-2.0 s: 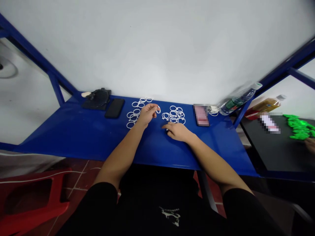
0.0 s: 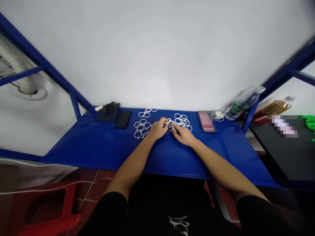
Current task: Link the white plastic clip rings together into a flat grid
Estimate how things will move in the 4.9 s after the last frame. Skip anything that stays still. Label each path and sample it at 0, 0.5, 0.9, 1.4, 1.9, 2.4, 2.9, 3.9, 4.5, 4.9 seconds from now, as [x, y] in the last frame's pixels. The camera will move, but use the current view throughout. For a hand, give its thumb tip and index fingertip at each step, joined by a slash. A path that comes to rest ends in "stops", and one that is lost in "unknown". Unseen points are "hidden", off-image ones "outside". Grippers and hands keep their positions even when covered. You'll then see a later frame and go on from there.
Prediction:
white plastic clip ring: [154, 109] [154, 109] [154, 109] [152, 115] [159, 141] stops
white plastic clip ring: [148, 110] [148, 110] [148, 110] [151, 121] [154, 134] [179, 128] [179, 130] [176, 131] [179, 128] hidden
white plastic clip ring: [147, 115] [146, 113] [145, 112] [143, 111] [149, 114] [169, 123] [169, 125] [169, 126] [171, 124] hidden
left hand: [166, 125]/[169, 121] [153, 124]/[157, 120] [153, 125]/[156, 123] [145, 110]/[144, 105] [153, 113]/[153, 110] [166, 122]/[170, 120] [169, 125]/[172, 125] [165, 127]/[169, 128] [166, 124]/[170, 115] [157, 130]/[158, 125]
right hand: [174, 133]/[169, 124] [175, 131]/[171, 127] [160, 115]/[156, 111] [154, 121]/[149, 121] [158, 134]/[155, 135] [181, 125]/[180, 125] [179, 126]/[177, 124] [181, 130]/[179, 130] [183, 126]/[180, 123] [165, 147]/[158, 142]

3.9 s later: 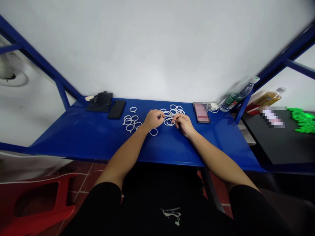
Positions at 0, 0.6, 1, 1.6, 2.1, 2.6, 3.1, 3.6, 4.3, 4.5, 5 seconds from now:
white plastic clip ring: [133, 109] [133, 109] [133, 109] [133, 109] [133, 109] [133, 109] [133, 109] [133, 109] [137, 107] [149, 107] [158, 110]
white plastic clip ring: [154, 132] [154, 132] [153, 132] [165, 131] [167, 130] [169, 126] [171, 122] [174, 116] hidden hidden hidden
white plastic clip ring: hidden hidden [151, 121] [152, 112] [149, 107] [151, 108] [161, 110] [161, 110] [161, 110] hidden hidden
left hand: [160, 117]/[164, 118] [161, 115]/[165, 106] [152, 120]/[154, 116] [155, 110]/[155, 108] [149, 104]/[150, 102] [148, 107]/[151, 106] [155, 111]/[161, 111] [156, 111]/[160, 109] [140, 111]/[140, 110] [152, 111]/[151, 109] [160, 113]/[162, 110]
right hand: [176, 120]/[174, 119] [179, 116]/[175, 113] [159, 136]/[152, 131] [167, 133]/[160, 131] [168, 131]/[162, 132] [170, 127]/[164, 128] [174, 124]/[170, 127] [175, 118]/[170, 112] [160, 133]/[157, 133] [165, 130]/[162, 130] [166, 130]/[164, 131]

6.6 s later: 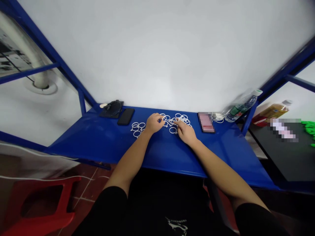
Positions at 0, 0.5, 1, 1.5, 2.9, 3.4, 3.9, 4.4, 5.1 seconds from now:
white plastic clip ring: [142, 125] [142, 125] [142, 125] [144, 123] [170, 126] [170, 129] [175, 125] hidden hidden
white plastic clip ring: [135, 125] [135, 125] [135, 125] hidden hidden [165, 130] [163, 118] stops
left hand: [161, 120]/[164, 119] [161, 119]/[166, 117] [162, 118]/[165, 115] [145, 125]/[145, 121] [171, 122]/[170, 122] [172, 124]/[174, 124] [167, 118]/[166, 115] [167, 118]/[166, 114] [165, 115]/[165, 110]
right hand: [178, 128]/[173, 122] [177, 127]/[173, 124] [178, 126]/[174, 123] [176, 127]/[174, 123] [171, 131]/[171, 124] [172, 132]/[168, 129] [175, 128]/[173, 126] [176, 127]/[173, 127] [177, 130]/[170, 128]

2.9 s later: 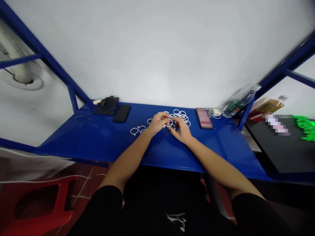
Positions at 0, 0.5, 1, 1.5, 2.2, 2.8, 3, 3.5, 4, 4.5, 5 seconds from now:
white plastic clip ring: hidden [164, 127] [161, 115] [159, 114] [161, 114] [165, 116] [167, 117] [170, 122] [181, 119] [184, 124] [180, 124]
white plastic clip ring: [150, 121] [150, 121] [150, 121] [150, 121] [150, 121] [150, 121] [150, 121] [150, 121] [151, 121] [152, 122] [157, 110]
left hand: [170, 119]/[168, 118] [171, 121]/[172, 120] [165, 115]/[164, 112] [165, 115]/[164, 110] [163, 111]/[163, 107] [164, 110]/[167, 108] [165, 110]/[168, 108] [170, 114]/[174, 112] [164, 112]/[167, 110] [153, 124]/[155, 121] [155, 111]/[156, 110]
right hand: [170, 128]/[170, 120] [171, 129]/[166, 125] [174, 125]/[171, 122] [175, 124]/[172, 123] [175, 126]/[168, 125] [177, 124]/[171, 120] [177, 122]/[173, 117] [174, 124]/[171, 123] [180, 119]/[180, 119] [182, 118]/[180, 117] [176, 120]/[176, 120]

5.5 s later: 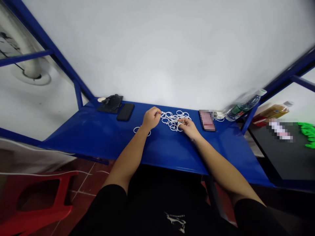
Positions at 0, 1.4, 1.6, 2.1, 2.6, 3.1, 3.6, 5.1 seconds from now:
white plastic clip ring: [137, 130] [137, 130] [137, 130] [137, 130] [137, 130] [137, 130] [137, 130] [164, 122]
white plastic clip ring: [145, 128] [145, 128] [146, 127] [160, 116] [164, 115] [162, 114] [162, 114] hidden
white plastic clip ring: [148, 132] [148, 132] [148, 129] [157, 129] [157, 129] [171, 124] [173, 123] hidden
left hand: [157, 114]/[161, 115] [146, 129]/[144, 122] [145, 128]/[144, 123] [159, 114]/[159, 114] [161, 114]/[165, 111] [172, 124]/[175, 118] [171, 122]/[175, 116] [161, 122]/[164, 121]
right hand: [178, 125]/[178, 121] [182, 120]/[180, 120] [182, 121]/[180, 120] [186, 122]/[184, 123] [181, 122]/[179, 118] [176, 125]/[173, 121] [178, 123]/[174, 122] [183, 122]/[179, 114]

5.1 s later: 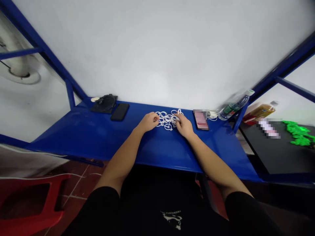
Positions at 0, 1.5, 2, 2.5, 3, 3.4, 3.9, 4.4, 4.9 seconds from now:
white plastic clip ring: [158, 121] [161, 133] [161, 124] [160, 118] [161, 119] hidden hidden hidden hidden
left hand: [156, 122]/[158, 121] [162, 140]/[162, 134] [162, 126]/[162, 127] [160, 118]/[162, 115] [161, 120]/[163, 118] [159, 119]/[162, 116] [156, 118]/[160, 118] [159, 117]/[162, 115] [163, 119]/[162, 116]
right hand: [177, 121]/[173, 114] [177, 118]/[175, 117] [178, 120]/[175, 121] [177, 121]/[173, 120] [179, 123]/[175, 124] [178, 121]/[175, 116] [180, 117]/[176, 114] [178, 118]/[175, 116] [178, 116]/[178, 114]

